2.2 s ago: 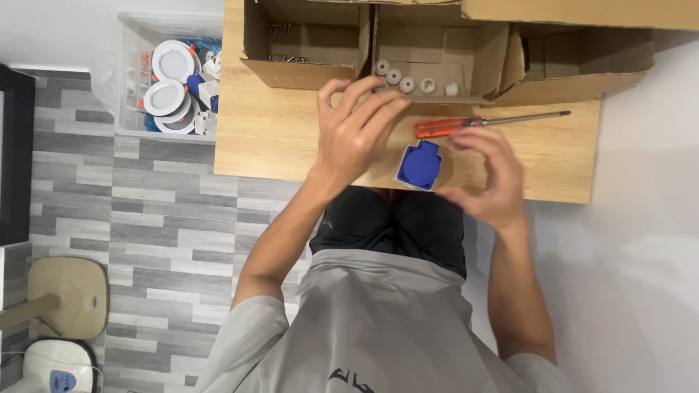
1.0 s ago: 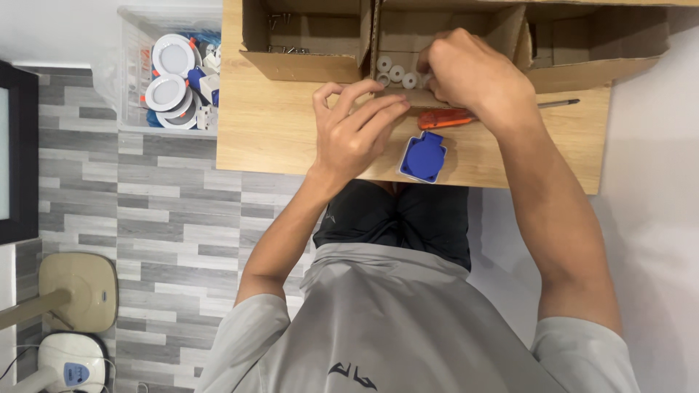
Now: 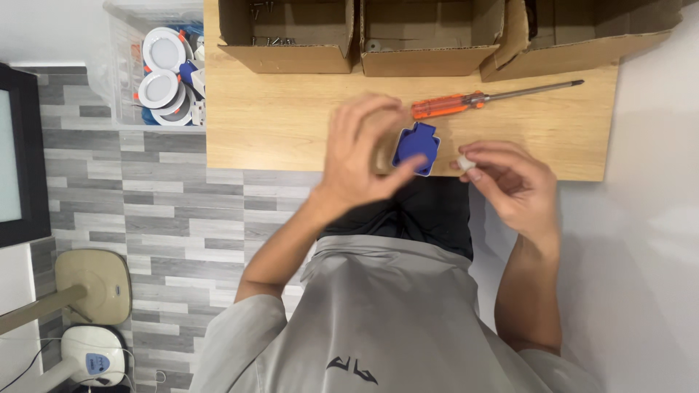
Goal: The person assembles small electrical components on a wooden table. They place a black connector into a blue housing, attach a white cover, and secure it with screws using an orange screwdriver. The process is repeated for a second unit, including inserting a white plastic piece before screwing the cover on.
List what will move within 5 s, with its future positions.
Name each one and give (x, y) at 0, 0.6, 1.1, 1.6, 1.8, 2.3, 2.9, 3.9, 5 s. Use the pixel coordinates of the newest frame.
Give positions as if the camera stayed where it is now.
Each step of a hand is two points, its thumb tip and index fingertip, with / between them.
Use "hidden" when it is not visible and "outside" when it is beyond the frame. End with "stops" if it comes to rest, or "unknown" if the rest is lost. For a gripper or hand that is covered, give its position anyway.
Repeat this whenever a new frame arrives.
blue and white socket housing: (415, 150) (406, 153) (403, 162) (395, 174) (393, 169) (401, 182) (410, 190) (429, 197) (424, 232)
small white plastic plug: (465, 163) (466, 174) (451, 177) (445, 181) (441, 182) (437, 185) (441, 188) hidden hidden
left hand: (425, 157)/(406, 112) (417, 177)/(404, 125) (413, 185)/(393, 138) (403, 198)/(391, 148) (375, 186)/(385, 144) (381, 191)/(386, 159) (393, 209)/(396, 170) (422, 230)/(438, 192) (407, 274)/(437, 281)
right hand: (469, 173)/(467, 154) (465, 185)/(475, 165) (449, 186)/(460, 168) (446, 190)/(456, 173) (442, 191)/(452, 175) (437, 193)/(444, 181) (440, 193)/(443, 186) (468, 171)/(450, 188) (428, 187)/(430, 225)

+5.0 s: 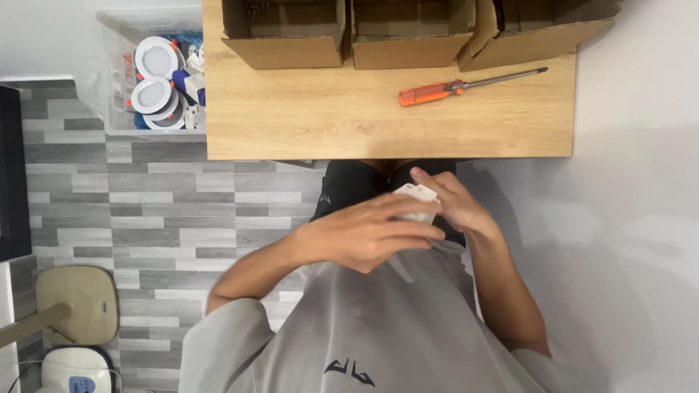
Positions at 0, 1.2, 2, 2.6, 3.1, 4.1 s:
blue and white socket housing: (417, 204) (395, 117) (380, 94) (379, 75) (381, 81) (395, 104)
orange-handled screwdriver: (465, 85) (481, 95) (494, 79) outside (400, 24) (477, 28)
small silver screw: hidden hidden (310, 45) (310, 45) (311, 31) (343, 32)
left hand: (405, 238)/(433, 242) (386, 117)/(391, 99) (379, 114)/(384, 90) (382, 95)/(390, 74) (385, 103)/(387, 76) (347, 94)/(350, 71)
right hand: (418, 168)/(422, 203) (491, 90)/(496, 69) (571, 57)/(542, 58) outside outside (549, 16)/outside

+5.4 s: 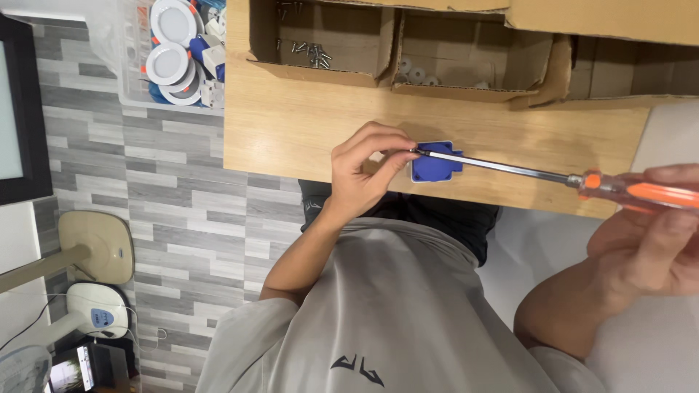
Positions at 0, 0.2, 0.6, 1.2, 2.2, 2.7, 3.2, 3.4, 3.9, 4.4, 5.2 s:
orange-handled screwdriver: (577, 181) (577, 176) (580, 177) (541, 133) (514, 129) (510, 136) (511, 145) (519, 137) (502, 141) (502, 150) (514, 152)
small silver screw: (413, 151) (416, 161) (436, 165) (454, 144) (454, 145) (454, 145) (451, 147) (454, 145) (450, 146) hidden hidden
left hand: (415, 152)/(412, 146) (417, 163)/(413, 157) (451, 180)/(442, 153) (456, 184)/(445, 142) stops
right hand: (687, 212)/(653, 185) (692, 198)/(649, 173) outside/(675, 146) (598, 142)/(655, 69) (458, 147)/(560, 70) (526, 143)/(541, 83) (456, 174)/(560, 106) (550, 157)/(547, 95) (469, 153)/(532, 96) (525, 166)/(509, 121) (500, 146)/(519, 117)

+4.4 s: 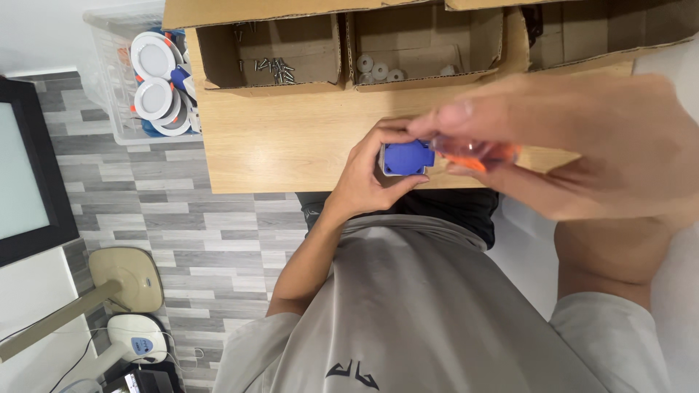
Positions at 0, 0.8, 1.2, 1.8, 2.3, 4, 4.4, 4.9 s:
orange-handled screwdriver: (443, 145) (447, 148) (448, 149) (461, 156) (447, 144) hidden (328, 36) (367, 59)
small silver screw: hidden hidden hidden hidden hidden hidden (248, 27) (264, 43)
left hand: (427, 180)/(412, 138) (427, 177)/(413, 139) (428, 177)/(414, 139) (429, 179)/(413, 137) (428, 176)/(415, 140) (422, 167)/(414, 129) stops
right hand: (473, 156)/(440, 116) (437, 142)/(438, 114) (431, 160)/(447, 121) (506, 160)/(442, 125) (414, 171)/(439, 126) unknown

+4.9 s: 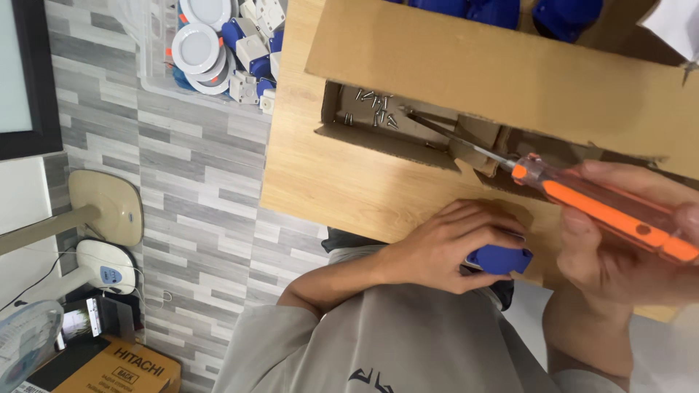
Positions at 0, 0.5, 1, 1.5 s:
orange-handled screwdriver: (518, 169) (630, 260) (668, 336) (676, 353)
small silver screw: (406, 110) (458, 173) (471, 250) (484, 236)
left hand: (512, 277)/(519, 245) (507, 303)/(502, 253) (458, 278)/(450, 228) (482, 247)/(494, 230)
right hand: (582, 201)/(621, 193) outside outside outside

